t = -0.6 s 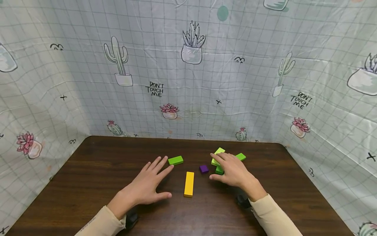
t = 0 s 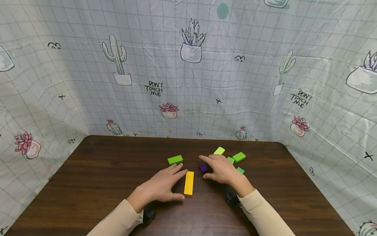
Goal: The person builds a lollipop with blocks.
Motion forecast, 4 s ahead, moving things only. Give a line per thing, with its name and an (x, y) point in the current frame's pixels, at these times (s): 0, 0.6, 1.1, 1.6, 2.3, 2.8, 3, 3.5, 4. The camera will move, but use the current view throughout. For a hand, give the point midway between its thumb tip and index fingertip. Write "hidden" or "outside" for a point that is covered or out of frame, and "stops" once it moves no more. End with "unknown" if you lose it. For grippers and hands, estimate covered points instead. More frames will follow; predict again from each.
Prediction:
long yellow block: (189, 184) (189, 183) (189, 186) (189, 195) (188, 199) stops
purple cube: (204, 168) (203, 169) (203, 169) (198, 171) (190, 177) (188, 180) stops
left hand: (188, 182) (193, 184) (193, 186) (193, 195) (190, 199) unknown
right hand: (203, 165) (203, 167) (203, 168) (199, 170) (192, 175) (189, 178) stops

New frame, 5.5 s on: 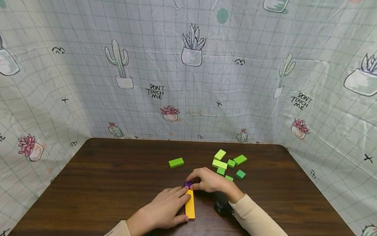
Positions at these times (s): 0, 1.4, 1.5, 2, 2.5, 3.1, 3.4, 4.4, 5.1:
pale lime rectangular block: (220, 165) (220, 165) (220, 165) (220, 165) (220, 165) (220, 165) (217, 164) (196, 171) (188, 178)
right hand: (189, 184) (210, 167) (213, 167) (219, 165) (222, 164) (223, 164) (222, 163) (202, 170) (193, 176)

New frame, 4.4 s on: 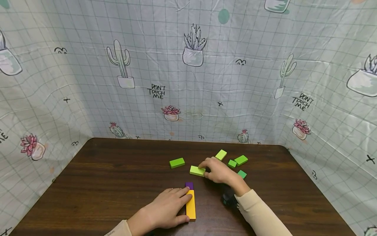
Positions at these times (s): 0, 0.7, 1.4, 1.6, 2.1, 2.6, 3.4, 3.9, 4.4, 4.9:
pale lime rectangular block: (197, 171) (189, 178) stops
right hand: (203, 170) (194, 176) (194, 177) (195, 177) (195, 177) (194, 177) (194, 177) (194, 177) (193, 176) (205, 169)

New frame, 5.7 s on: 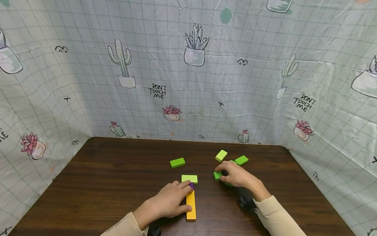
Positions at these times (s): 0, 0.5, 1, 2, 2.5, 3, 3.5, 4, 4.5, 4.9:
green cube: (217, 176) (209, 173) (197, 171) (185, 172) stops
right hand: (219, 173) (208, 171) (197, 169) (186, 170) (186, 170) (186, 170) (187, 168) (203, 169) (219, 173) (228, 176)

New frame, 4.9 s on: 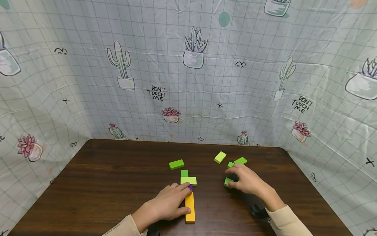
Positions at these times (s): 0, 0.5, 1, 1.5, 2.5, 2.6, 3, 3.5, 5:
green cube: (228, 182) (228, 182) (221, 179) (206, 176) (193, 174) stops
right hand: (227, 177) (228, 181) (221, 179) (207, 174) (194, 171) (193, 171) (193, 172) (193, 171) (213, 156)

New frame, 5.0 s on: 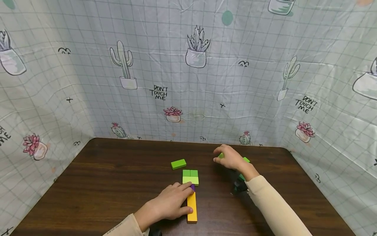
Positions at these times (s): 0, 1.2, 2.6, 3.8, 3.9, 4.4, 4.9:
pale lime rectangular block: (221, 156) (221, 158) (202, 171) stops
right hand: (215, 156) (220, 157) (203, 171) unknown

